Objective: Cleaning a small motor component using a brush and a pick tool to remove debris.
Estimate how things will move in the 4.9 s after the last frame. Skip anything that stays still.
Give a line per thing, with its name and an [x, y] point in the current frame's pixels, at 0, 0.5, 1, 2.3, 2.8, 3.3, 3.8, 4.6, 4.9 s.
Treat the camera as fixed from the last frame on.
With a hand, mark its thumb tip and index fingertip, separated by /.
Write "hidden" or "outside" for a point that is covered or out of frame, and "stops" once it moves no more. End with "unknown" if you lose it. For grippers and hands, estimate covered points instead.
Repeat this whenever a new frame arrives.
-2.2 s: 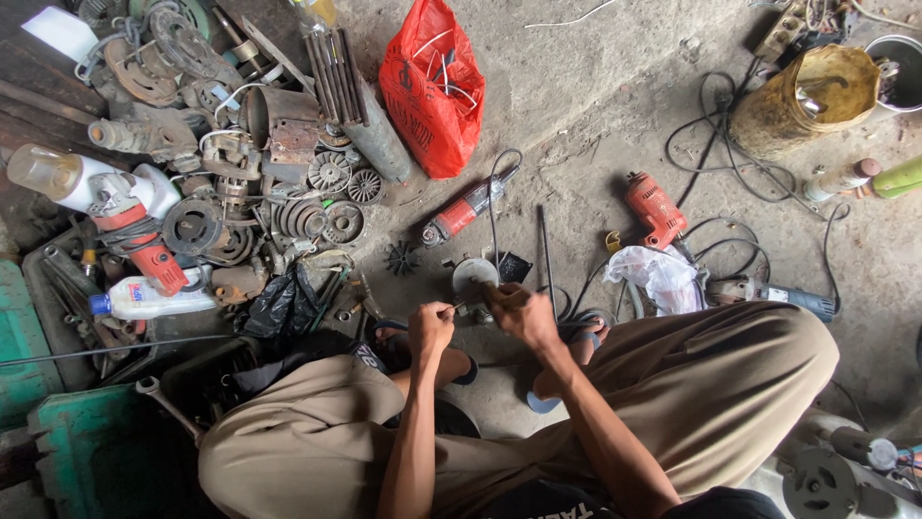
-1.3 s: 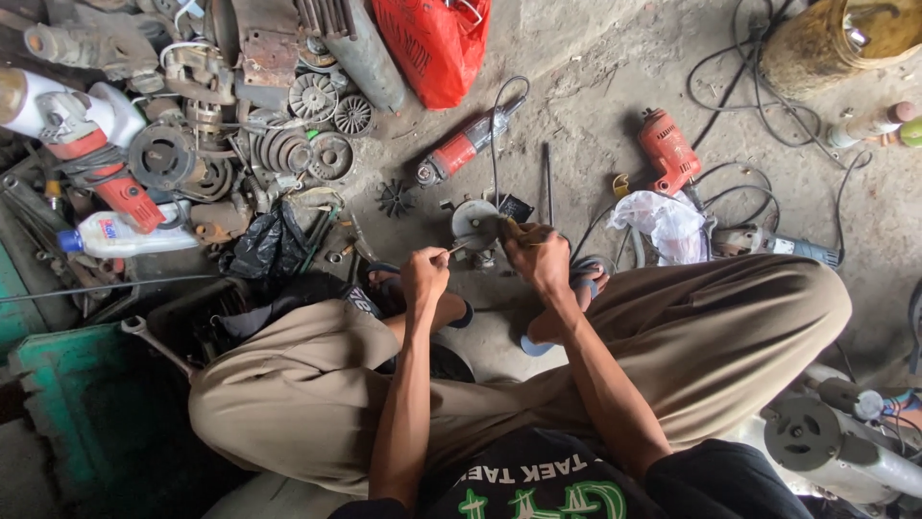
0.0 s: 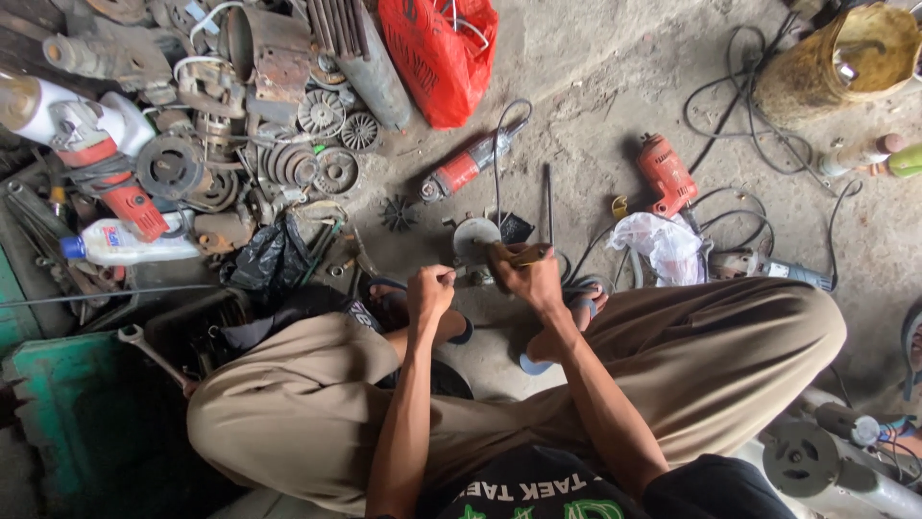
yellow-handled brush: [519, 258] [508, 263] [512, 259] [512, 263] [510, 268] [510, 281] [522, 260] [516, 253] [510, 254]
thin metal pick: [457, 271] [455, 270] [458, 271] [459, 266] [462, 263] [463, 260] [479, 255] [463, 267] [460, 271]
left hand: [449, 277]/[453, 273] [449, 274]/[452, 271] [452, 275]/[455, 272] [449, 270]/[451, 266] [456, 261]/[453, 262] [466, 258]/[463, 258] [481, 267]/[476, 265] [458, 277]/[463, 284] [456, 276]/[458, 277]
right hand: [493, 266]/[497, 251] [483, 271]/[485, 259] [487, 269]/[491, 257] [495, 271]/[499, 259] [500, 276]/[510, 265] [491, 293]/[484, 295] [485, 255]/[488, 276] [503, 260]/[505, 241] [497, 262]/[495, 245]

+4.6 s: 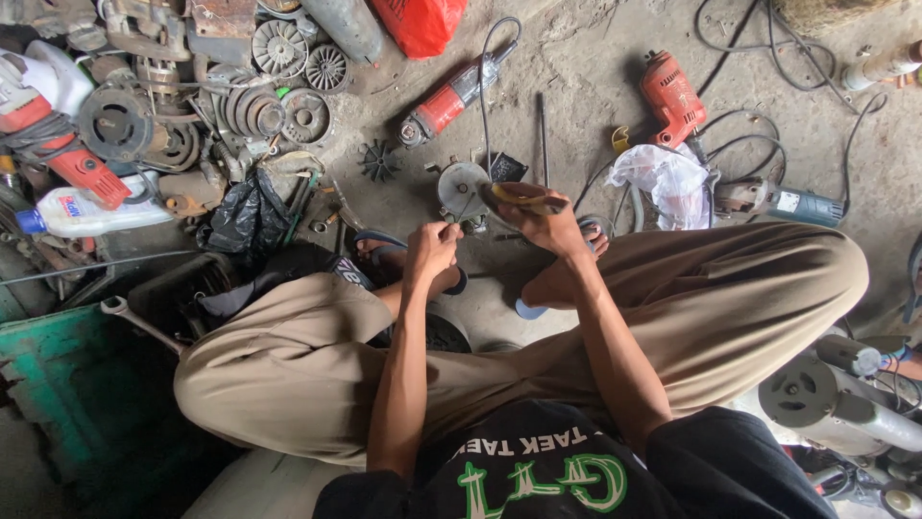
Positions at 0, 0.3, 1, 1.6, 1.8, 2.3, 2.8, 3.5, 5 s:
yellow-handled brush: [516, 200] [509, 202] [501, 211] [475, 237] [500, 204] [479, 238] [462, 245] [484, 212] [480, 224]
left hand: [454, 229]/[461, 235] [452, 228]/[455, 228] [451, 232]/[455, 231] [451, 234]/[450, 235] [450, 233]/[451, 232] [446, 233]/[450, 237] [442, 238]/[444, 239] [452, 239]/[452, 236] [438, 230]/[441, 229]
right hand: [501, 208]/[503, 187] [495, 212]/[493, 193] [480, 217]/[473, 203] [474, 236]/[469, 218] [482, 224]/[477, 203] [476, 241]/[472, 222] [471, 245]/[470, 223] [478, 221]/[475, 207] [472, 227]/[473, 205]

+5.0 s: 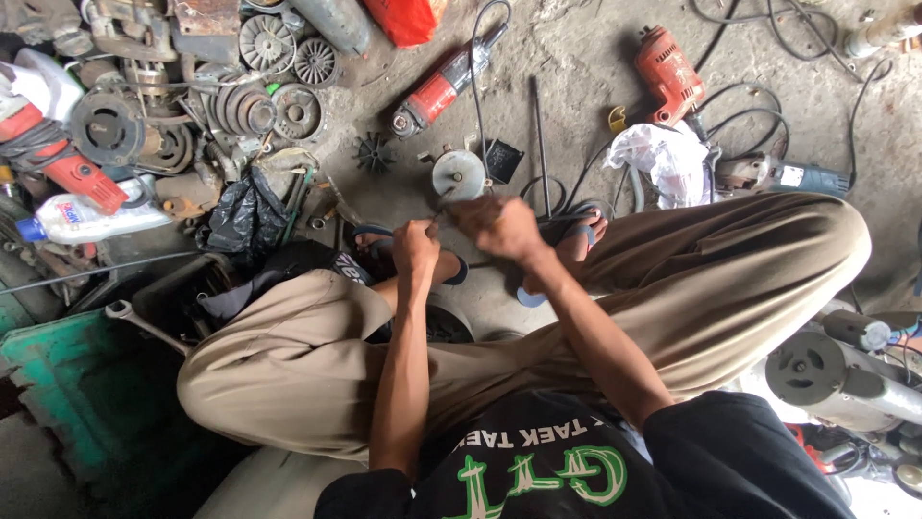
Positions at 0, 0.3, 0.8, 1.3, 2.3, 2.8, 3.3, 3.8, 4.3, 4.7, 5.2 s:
yellow-handled brush: [473, 219] [498, 185] [497, 107] [478, 114] [504, 164] [450, 230] [452, 229] [448, 242] [513, 202] [507, 202] [420, 184]
thin metal pick: [436, 219] [410, 199] [399, 191] [401, 184] [398, 184] [386, 181] [381, 179] [383, 178] [381, 178] [384, 176] [394, 201]
left hand: [431, 226]/[434, 225] [403, 221]/[405, 217] [390, 215]/[391, 211] [392, 212]/[390, 207] [398, 215]/[404, 216] [390, 209]/[401, 213] [384, 208]/[397, 212] [385, 207]/[399, 211] [386, 206]/[400, 210] [392, 203]/[402, 205] [441, 201]/[422, 217]
right hand: [464, 223]/[465, 200] [480, 186]/[483, 172] [487, 144]/[492, 129] [475, 131]/[468, 133] [481, 179]/[481, 166] [439, 210]/[429, 203] [439, 215]/[430, 207] [450, 224]/[440, 223] [483, 194]/[483, 195] [478, 202]/[478, 205] [423, 194]/[413, 186]

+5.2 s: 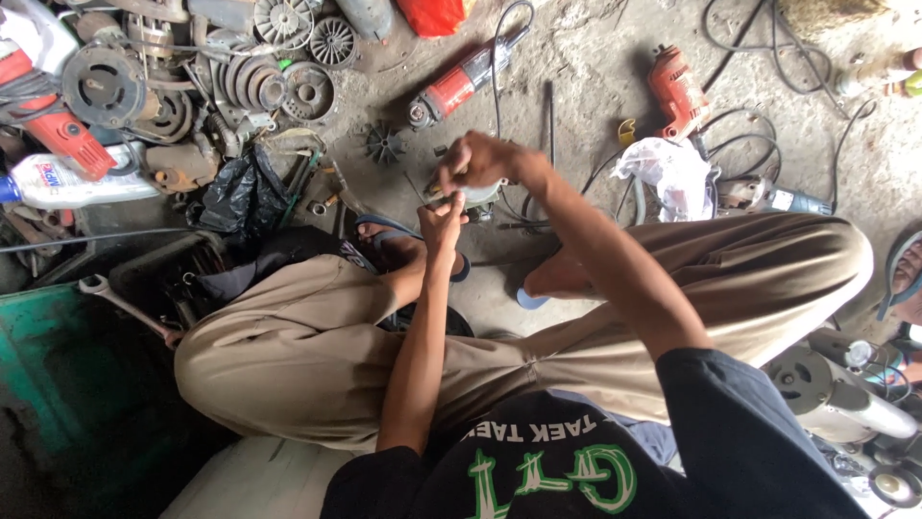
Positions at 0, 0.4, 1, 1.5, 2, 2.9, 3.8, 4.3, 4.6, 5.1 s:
yellow-handled brush: [449, 173] [468, 151] [486, 141] [535, 144] [525, 209] [531, 195] [526, 192] [587, 218] [486, 247] [518, 216]
thin metal pick: [415, 189] [418, 187] [419, 193] [419, 190] [418, 188] [421, 181] [426, 176] [428, 175] [418, 181] [431, 171]
right hand: [452, 184]/[442, 175] [460, 155]/[456, 155] [477, 139]/[471, 137] [524, 178]/[518, 171] [518, 210]/[513, 197] [504, 188]/[504, 185] [543, 219]/[535, 211] [556, 199]/[557, 198] [512, 249]/[505, 237] [529, 206]/[536, 206]

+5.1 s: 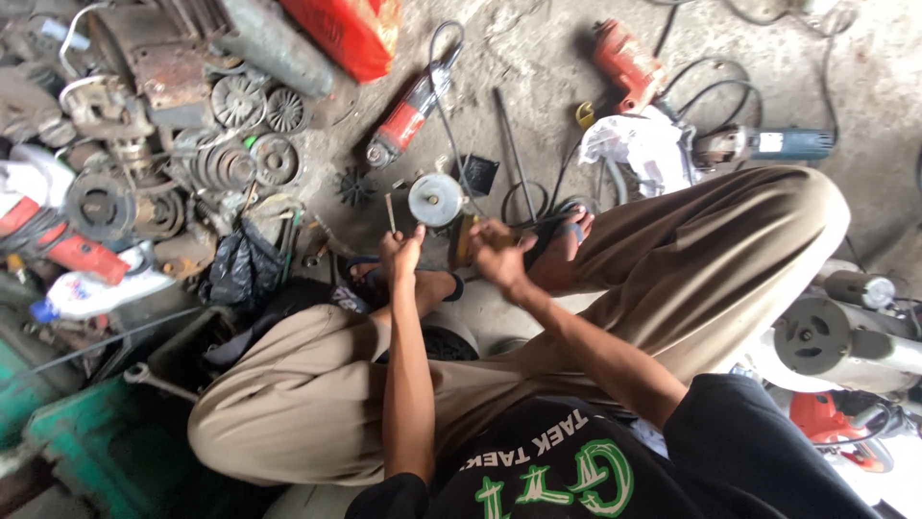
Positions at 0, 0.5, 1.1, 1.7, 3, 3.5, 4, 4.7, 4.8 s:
yellow-handled brush: [473, 239] [468, 232] [494, 192] [489, 209] [473, 205] [473, 225] [480, 236] [460, 248] [475, 238]
thin metal pick: [390, 215] [429, 215] [435, 209] [435, 221] [422, 217] [414, 218] [406, 227] [411, 224] [412, 220]
left hand: [420, 229]/[404, 236] [424, 221]/[437, 230] [426, 219]/[429, 246] [420, 219]/[423, 226] [413, 231]/[426, 243] [410, 233]/[428, 237] [397, 240]/[415, 241] [412, 243]/[427, 247] [408, 240]/[426, 243]
right hand: [480, 227]/[487, 226] [450, 238]/[445, 229] [479, 208]/[471, 184] [469, 217]/[489, 213] [457, 230]/[440, 210] [454, 236]/[437, 222] [457, 241]/[446, 251] [459, 250]/[433, 232] [463, 237]/[444, 225]

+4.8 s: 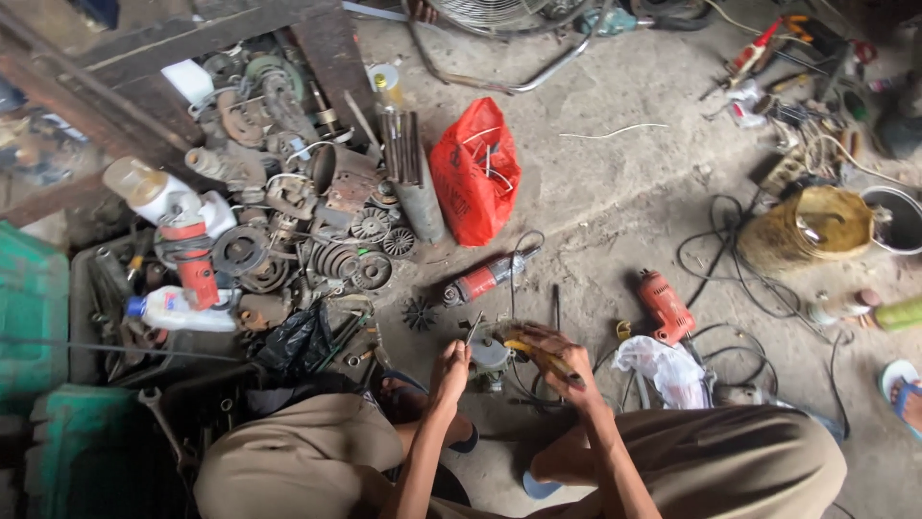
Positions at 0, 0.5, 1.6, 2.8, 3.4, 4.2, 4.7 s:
yellow-handled brush: [533, 353] [544, 339] [556, 333] [553, 338] [545, 334] [527, 341] [530, 344]
thin metal pick: [473, 330] [475, 331] [481, 323] [490, 336] [492, 341] [479, 353] [477, 354]
left hand: [464, 345]/[476, 355] [469, 344]/[480, 355] [463, 342]/[478, 351] [480, 351]/[485, 357] stops
right hand: [523, 349]/[512, 334] [526, 341]/[517, 323] [530, 332]/[527, 323] [531, 345]/[544, 336] [536, 343]/[541, 337] [521, 351]/[523, 333] [525, 357]/[524, 337]

